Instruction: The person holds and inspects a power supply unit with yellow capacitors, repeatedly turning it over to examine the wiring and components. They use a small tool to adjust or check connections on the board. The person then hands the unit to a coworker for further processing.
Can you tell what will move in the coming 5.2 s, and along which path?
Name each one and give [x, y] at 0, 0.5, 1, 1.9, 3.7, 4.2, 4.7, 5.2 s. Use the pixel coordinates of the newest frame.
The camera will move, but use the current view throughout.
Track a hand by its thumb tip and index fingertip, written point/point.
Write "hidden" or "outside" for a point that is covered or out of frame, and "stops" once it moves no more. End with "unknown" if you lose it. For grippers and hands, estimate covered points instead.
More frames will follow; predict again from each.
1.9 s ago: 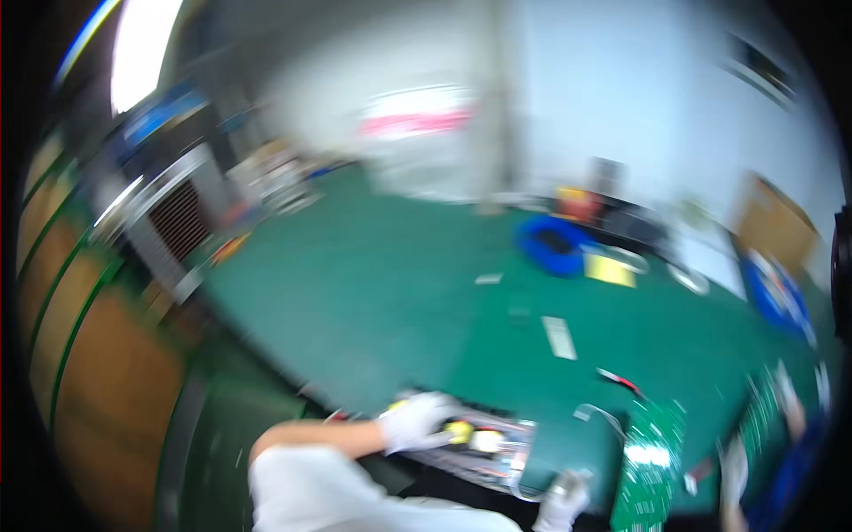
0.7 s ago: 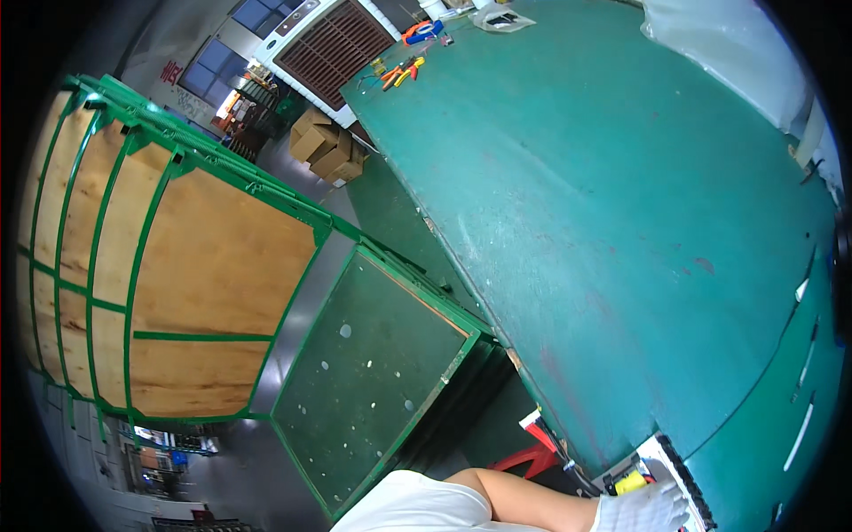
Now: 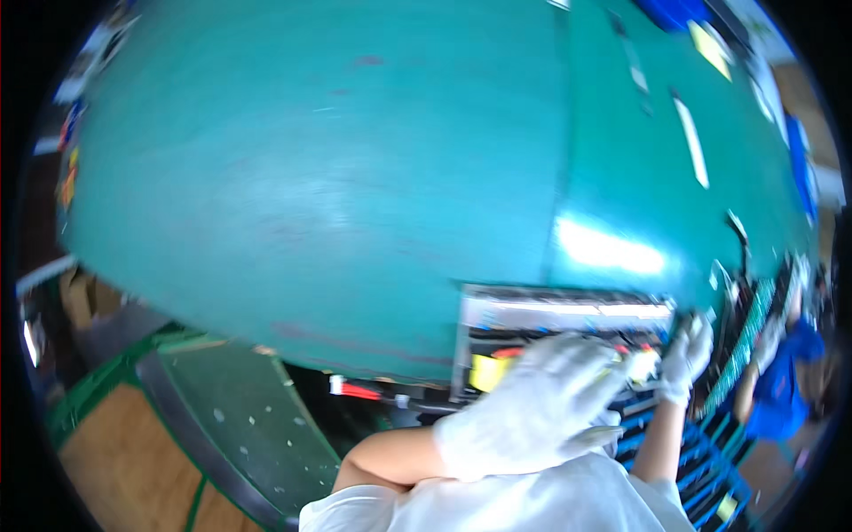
power supply board with four yellow coils: [566, 339] [566, 339] [566, 339] [564, 342] [564, 361] [569, 356] [565, 354] [563, 345]
small blade tool with white taped handle: hidden [689, 324] [694, 324] [647, 362] [699, 295] [702, 269] [602, 462] hidden
left hand: [603, 434]/[621, 365] [471, 386]/[479, 350] [495, 391]/[502, 345] [459, 372]/[497, 320] [475, 379]/[501, 294] [481, 377]/[515, 291] [460, 377]/[509, 289] [479, 372]/[509, 290]
right hand: [690, 324]/[696, 312] [682, 321]/[694, 312] [688, 320]/[700, 311] [619, 378]/[660, 326] [684, 288]/[669, 289] [706, 281]/[705, 265] [636, 443]/[639, 406] [636, 443]/[652, 397]

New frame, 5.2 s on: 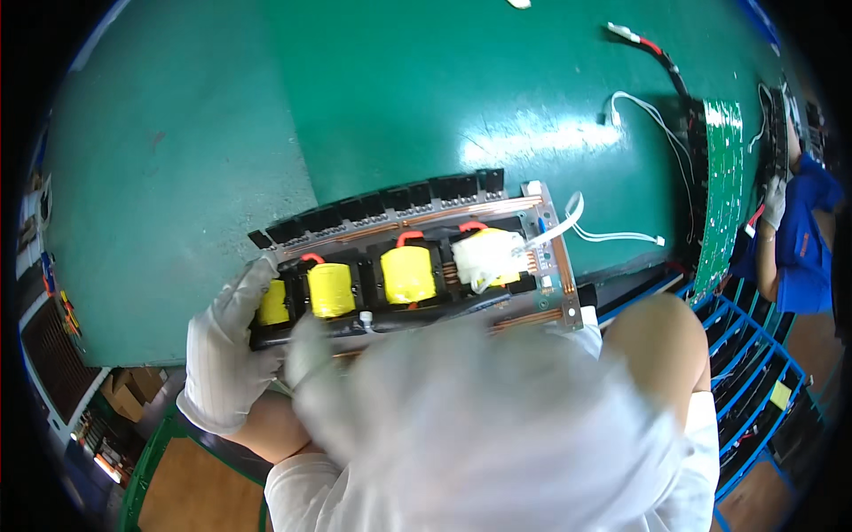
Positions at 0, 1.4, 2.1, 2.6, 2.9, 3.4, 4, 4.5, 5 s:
power supply board with four yellow coils: [399, 273] [397, 285] [397, 278] [392, 277] [396, 276] [392, 279] stops
right hand: [407, 393]/[370, 333] [566, 166]/[583, 143] [569, 160]/[586, 144] [566, 161]/[580, 144] [564, 164]/[580, 147] stops

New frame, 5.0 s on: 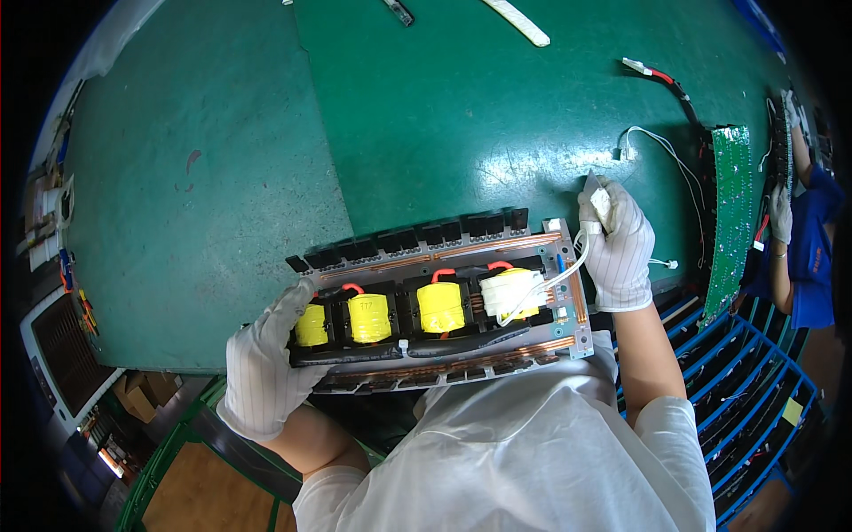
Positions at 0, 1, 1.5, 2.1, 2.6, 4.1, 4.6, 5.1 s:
power supply board with four yellow coils: [425, 307] [424, 291] [431, 281] [431, 281] [431, 281] [426, 282] [428, 278] [428, 273]
small blade tool with white taped handle: [599, 198] [602, 174] [500, 204] [500, 199] [498, 200] [661, 158] stops
left hand: [322, 351]/[308, 282] [341, 328]/[317, 288] [353, 355]/[342, 311] [463, 215]/[463, 207] [465, 210]/[464, 202] [288, 303]/[279, 279] [291, 300]/[290, 275] [287, 300]/[289, 277]
right hand: [584, 200]/[600, 182] [580, 184]/[588, 177] [485, 211]/[497, 201] [491, 212]/[498, 197] [487, 211]/[493, 198] [631, 154]/[606, 152] stops

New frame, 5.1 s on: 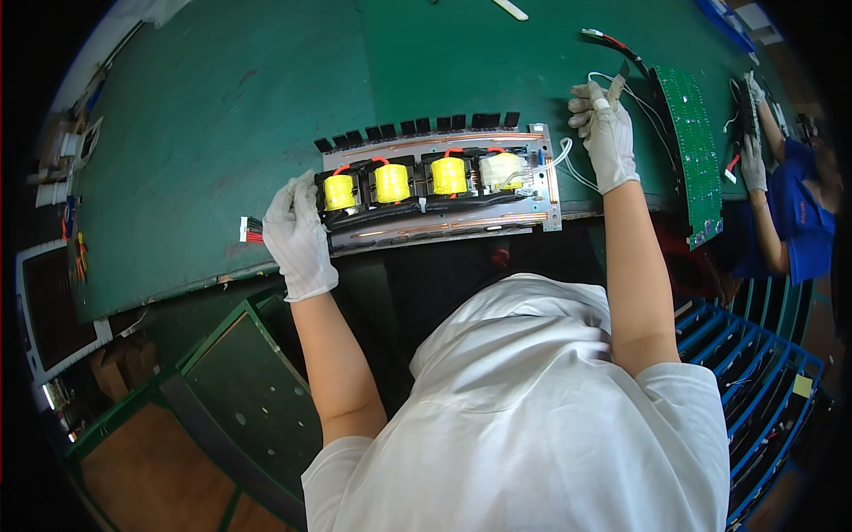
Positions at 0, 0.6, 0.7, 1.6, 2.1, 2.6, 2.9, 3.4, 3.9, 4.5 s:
power supply board with four yellow coils: [430, 182] [425, 185] [424, 184] [433, 184] [425, 189] [431, 166] [423, 153] [425, 137] stops
small blade tool with white taped handle: [618, 85] [614, 90] [614, 90] [543, 150] [573, 189] [533, 131] [532, 99] [532, 84] stops
left hand: [300, 183]/[304, 173] [290, 187]/[297, 181] [288, 189]/[296, 179] [350, 200]/[330, 185] [319, 226]/[294, 193] [327, 197]/[310, 206] [316, 162]/[297, 186] [313, 138]/[300, 164] [316, 133]/[298, 173] [308, 138]/[292, 169]
right hand: [593, 84]/[573, 92] [590, 87]/[570, 95] [590, 87]/[570, 95] [531, 155]/[526, 141] [552, 194]/[556, 173] [519, 162]/[532, 141] [513, 131]/[531, 134] [519, 111]/[535, 114] stops

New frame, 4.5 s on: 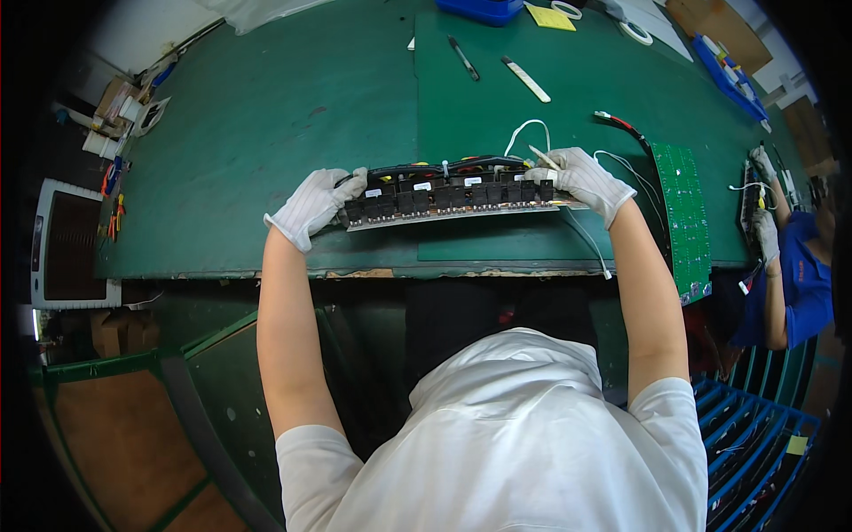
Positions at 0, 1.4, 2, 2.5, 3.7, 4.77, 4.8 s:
power supply board with four yellow coils: [449, 193] [446, 201] [444, 201] [451, 234] stops
small blade tool with white taped handle: [543, 158] [545, 162] [532, 161] [606, 197] [615, 214] [634, 231] [636, 229]
left hand: [363, 175]/[344, 197] [362, 182]/[363, 175] [362, 182]/[368, 173] [360, 244]/[357, 206] [383, 240]/[377, 202] [393, 249]/[372, 212] [394, 250]/[372, 211]
right hand: [526, 179]/[543, 183] [531, 183]/[536, 176] [514, 182]/[527, 173] [591, 204]/[585, 214] [591, 210]/[588, 215] [612, 221]/[611, 226] [612, 220]/[611, 225]

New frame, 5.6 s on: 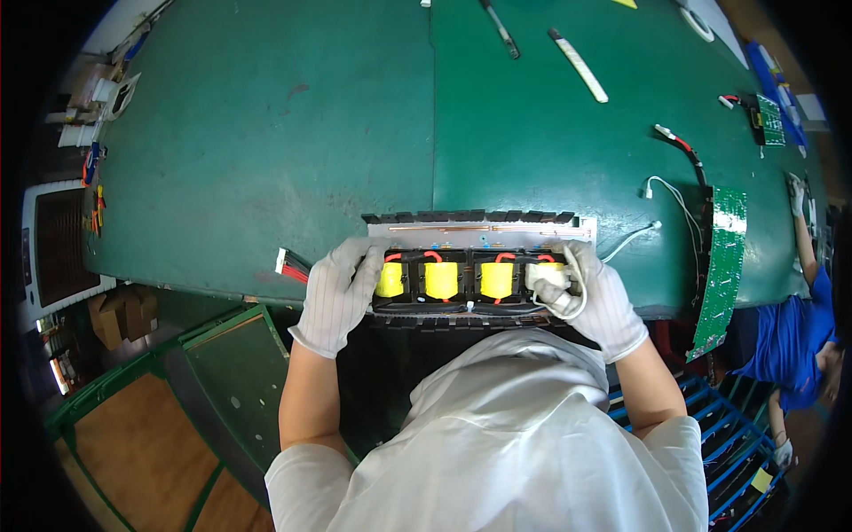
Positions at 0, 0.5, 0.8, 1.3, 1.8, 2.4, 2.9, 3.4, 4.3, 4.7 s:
power supply board with four yellow coils: [473, 270] [470, 268] [484, 269] [510, 200] [509, 264] [498, 228] [498, 231] [498, 236] stops
small blade tool with white taped handle: [570, 258] [547, 238] [591, 246] [617, 172] [618, 287] hidden hidden hidden hidden hidden
left hand: [378, 253]/[378, 239] [403, 269]/[369, 247] [400, 269]/[361, 241] [429, 193]/[383, 156] [428, 292]/[412, 273] [441, 267]/[376, 233] [449, 275]/[371, 236] [445, 277]/[363, 238] [430, 276]/[346, 242] [426, 276]/[340, 244]
right hand: [535, 286]/[559, 244] [523, 273]/[559, 243] [552, 272]/[580, 235] [585, 193]/[610, 180] [584, 275]/[612, 262] [588, 249]/[621, 225] [596, 262]/[626, 225] [595, 268]/[630, 231] [572, 269]/[610, 238] [568, 272]/[607, 234]

